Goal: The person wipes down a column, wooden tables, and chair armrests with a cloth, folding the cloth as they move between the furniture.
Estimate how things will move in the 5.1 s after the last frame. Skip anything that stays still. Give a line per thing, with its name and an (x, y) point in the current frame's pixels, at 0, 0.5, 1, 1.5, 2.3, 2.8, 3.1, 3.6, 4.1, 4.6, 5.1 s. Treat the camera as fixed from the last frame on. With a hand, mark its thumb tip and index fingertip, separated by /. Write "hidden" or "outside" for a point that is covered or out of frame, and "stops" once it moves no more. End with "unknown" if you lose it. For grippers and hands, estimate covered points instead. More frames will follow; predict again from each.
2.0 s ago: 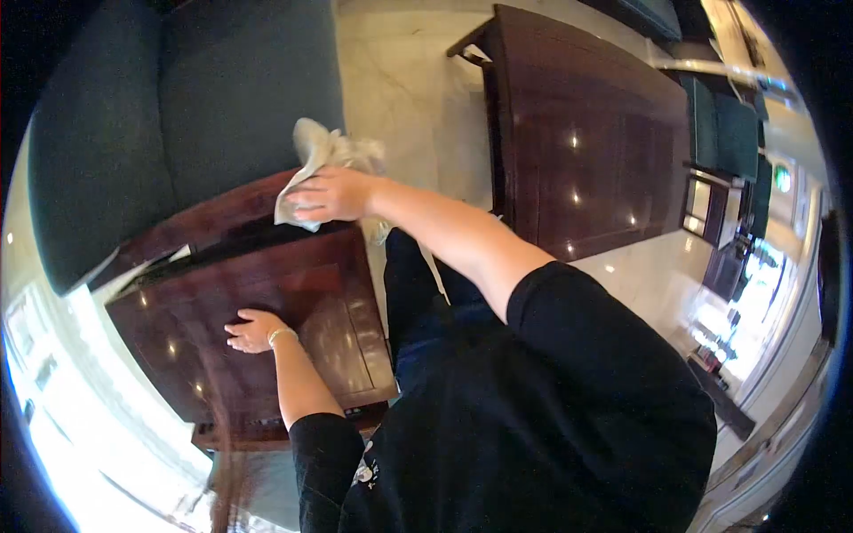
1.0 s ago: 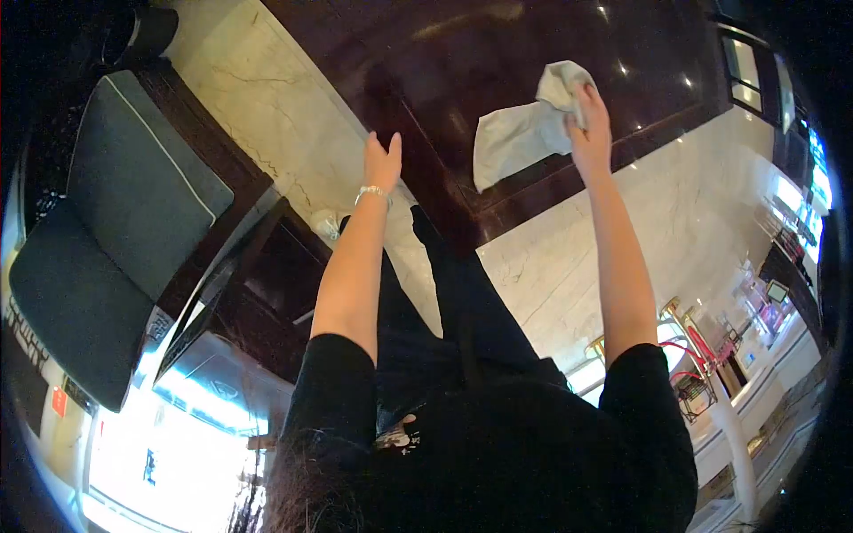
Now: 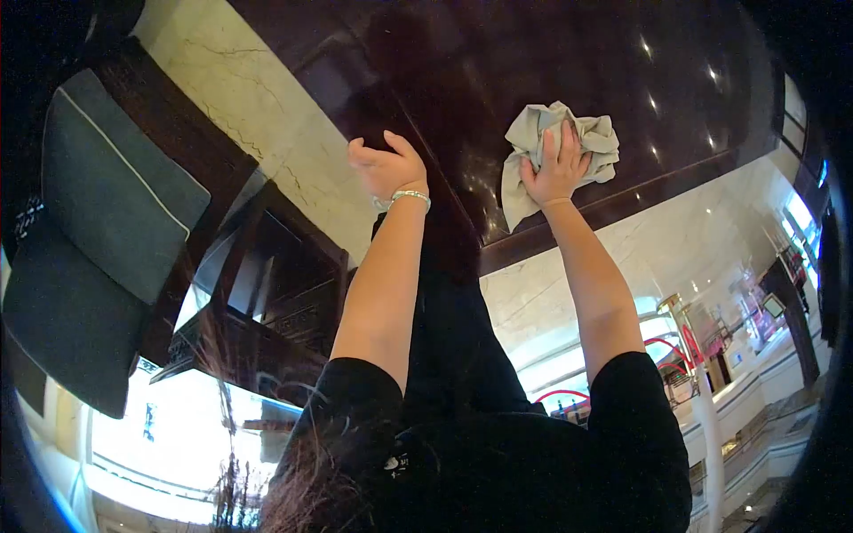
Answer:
light grey cleaning cloth: (557, 155) (549, 154) (449, 65) (507, 105) (526, 174) (486, 2) (518, 62) (550, 160) (446, 138) (468, 214) (426, 189)
left hand: (387, 132)/(354, 140) (386, 132)/(356, 139) (384, 137)/(356, 143) (386, 136)/(355, 142) (382, 138)/(357, 142) (382, 137)/(358, 142) (382, 137)/(356, 143) (378, 135)/(341, 145) (469, 314)/(443, 306) stops
right hand: (524, 155)/(543, 128) (522, 150)/(542, 123) (420, 89)/(391, 61) (492, 134)/(465, 102) (511, 196)/(484, 178) (455, 2)/outside (489, 63)/(486, 20) (522, 163)/(527, 136) (415, 108)/(407, 69) (459, 239)/(433, 229) (397, 179)/(375, 162)

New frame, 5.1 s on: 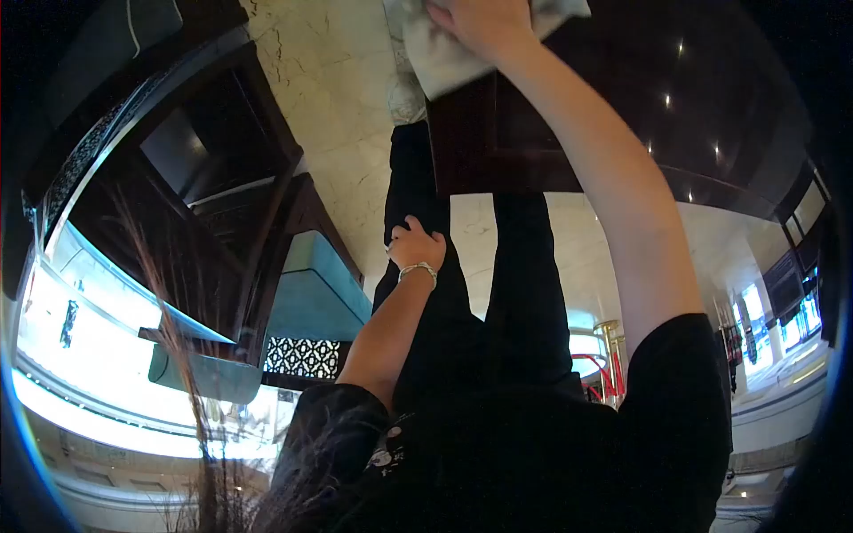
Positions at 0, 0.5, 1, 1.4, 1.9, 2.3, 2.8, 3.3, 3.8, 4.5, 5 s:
light grey cleaning cloth: (469, 27) (484, 154) (653, 120) (609, 157) (714, 165) (704, 140) (637, 160) (748, 193) (747, 181) (783, 154) (741, 178)
left hand: (431, 236)/(404, 220) (432, 224)/(407, 203) (434, 225)/(408, 205) (421, 182)/(416, 178) (438, 177)/(448, 194) (436, 171)/(443, 190) (433, 158)/(435, 175) (590, 155)/(578, 150) (628, 175)/(611, 190) (620, 167)/(603, 182) (629, 164)/(611, 178)
right hand: (435, 2)/outside (454, 180)/(436, 155) (628, 114)/(643, 90) (579, 169)/(581, 148) (697, 160)/(716, 146) (694, 115)/(718, 112) (620, 173)/(620, 159) (734, 190)/(750, 181) (733, 174)/(749, 161) (775, 149)/(783, 135) (723, 178)/(736, 163)

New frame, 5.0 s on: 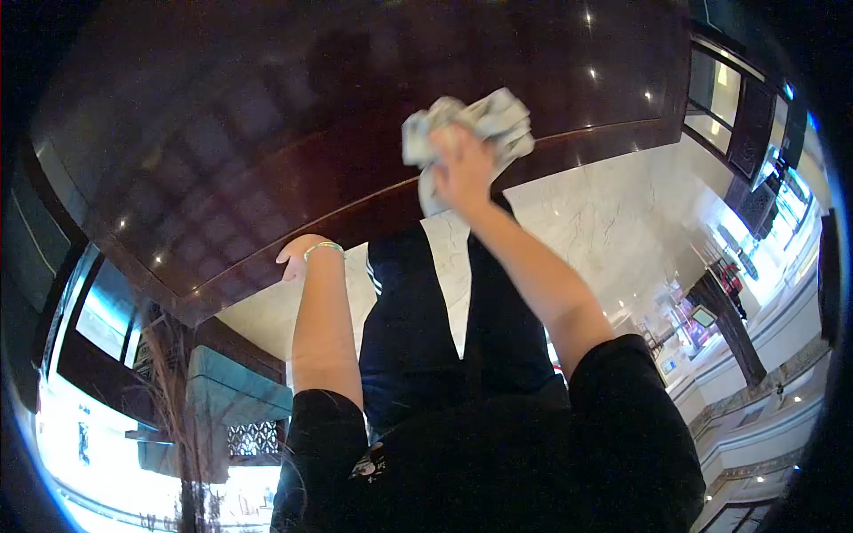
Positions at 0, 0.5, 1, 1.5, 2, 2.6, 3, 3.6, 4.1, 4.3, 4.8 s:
light grey cleaning cloth: (467, 141) (523, 99) (575, 125) (605, 119) (623, 116) (651, 86) (659, 91) (645, 120) (682, 94) (666, 122) (674, 57)
left hand: (276, 248)/(289, 260) (275, 255)/(286, 267) (414, 186)/(414, 185) (425, 175)/(421, 203) (432, 179)/(431, 209) (420, 182)/(417, 211) (419, 183)/(415, 211) (561, 145)/(547, 145) (585, 140)/(576, 161) stops
right hand: (435, 165)/(430, 134) (520, 129)/(497, 116) (551, 139)/(558, 113) (593, 139)/(591, 124) (606, 108)/(627, 95) (634, 91)/(641, 72) (643, 89)/(654, 73) (643, 144)/(640, 140) (670, 94)/(682, 82) (652, 137)/(658, 125) (676, 80)/(672, 69)

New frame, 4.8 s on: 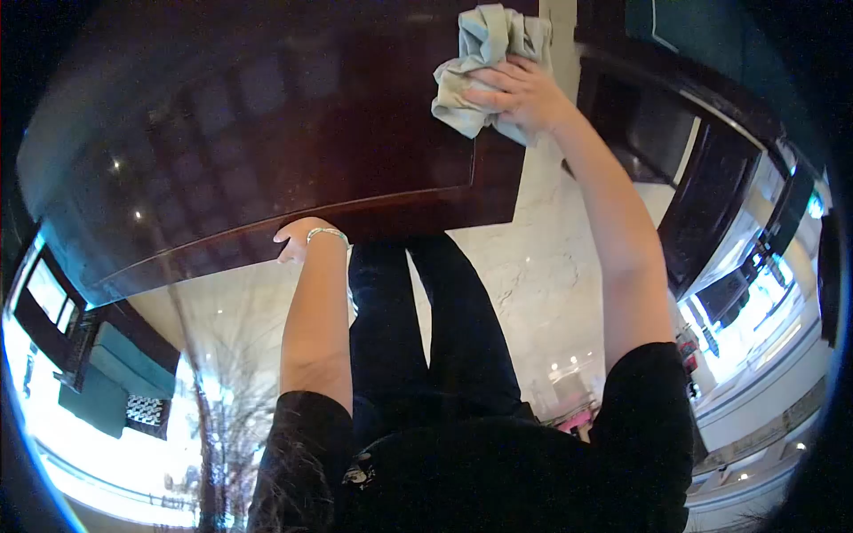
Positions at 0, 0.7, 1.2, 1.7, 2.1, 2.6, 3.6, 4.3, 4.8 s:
light grey cleaning cloth: (490, 73) (508, 49) outside (483, 34) hidden hidden hidden hidden hidden
left hand: (278, 233)/(283, 256) (415, 167)/(387, 214) unknown
right hand: (503, 117)/(465, 96) (519, 87)/(481, 77) (505, 17)/outside (502, 67)/(469, 67) outside outside unknown

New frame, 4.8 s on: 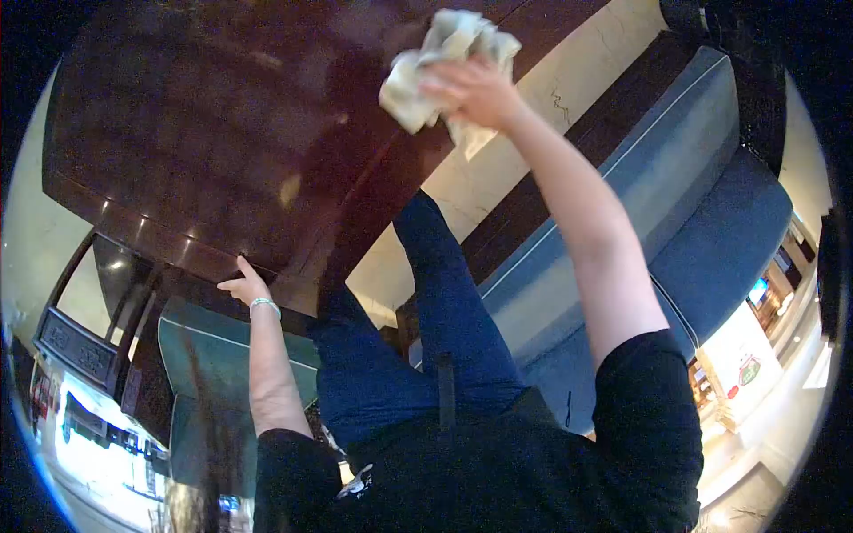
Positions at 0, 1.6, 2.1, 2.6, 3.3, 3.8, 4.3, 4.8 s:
light grey cleaning cloth: (450, 77) outside (575, 63) (559, 188) (337, 497) outside (185, 508) (92, 449)
left hand: (242, 255)/(218, 289) (359, 366)/(368, 367) (442, 355)/(446, 353) (375, 404)/(378, 394) (367, 497)/(360, 483) outside/(273, 528) (197, 519)/(193, 518) (133, 480)/(127, 475)
right hand: (451, 112)/(418, 88) outside (573, 89)/(553, 76) (585, 203)/(566, 167) (325, 506)/(300, 494) outside/(265, 529) (153, 495)/(144, 482) (40, 407)/(43, 398)

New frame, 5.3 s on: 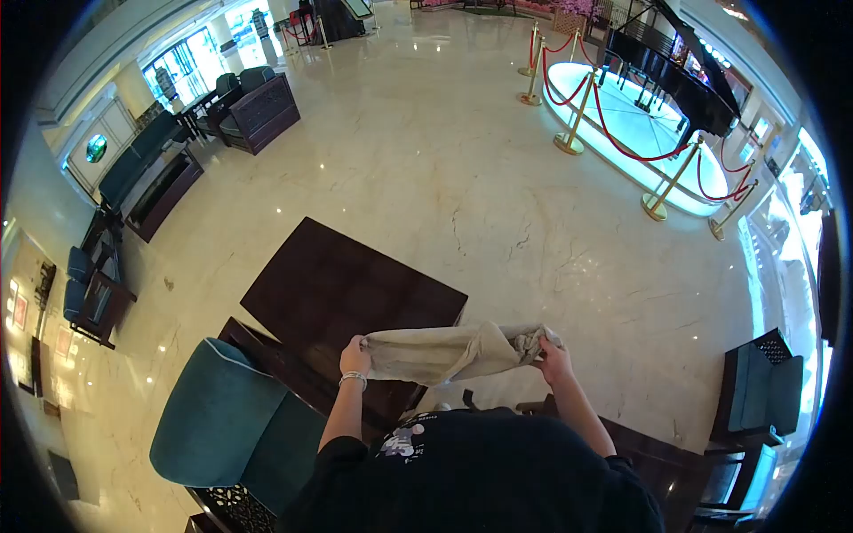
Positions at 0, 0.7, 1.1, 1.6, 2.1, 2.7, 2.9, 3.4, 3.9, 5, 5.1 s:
light grey cleaning cloth: (456, 352) (536, 231) (478, 186) (471, 149) (466, 123) (419, 149) (386, 147) (327, 129) (253, 121) (191, 142) (187, 145)
left hand: (362, 346)/(363, 340) (463, 214)/(472, 216) (452, 175)/(455, 176) (510, 141)/(511, 142) (471, 124)/(466, 126) (413, 158)/(409, 163) (380, 159)/(376, 163) (317, 130)/(314, 132) (233, 128)/(231, 131) (172, 157)/(176, 157) (167, 161)/(171, 161)
right hand: (543, 336)/(538, 334) (601, 239)/(600, 230) (555, 230)/(555, 219) (511, 142)/(496, 131) (483, 121)/(482, 123) (428, 134)/(423, 134) (395, 133)/(389, 132) (341, 124)/(341, 120) (276, 111)/(277, 111) (194, 137)/(193, 143) (191, 139)/(190, 145)

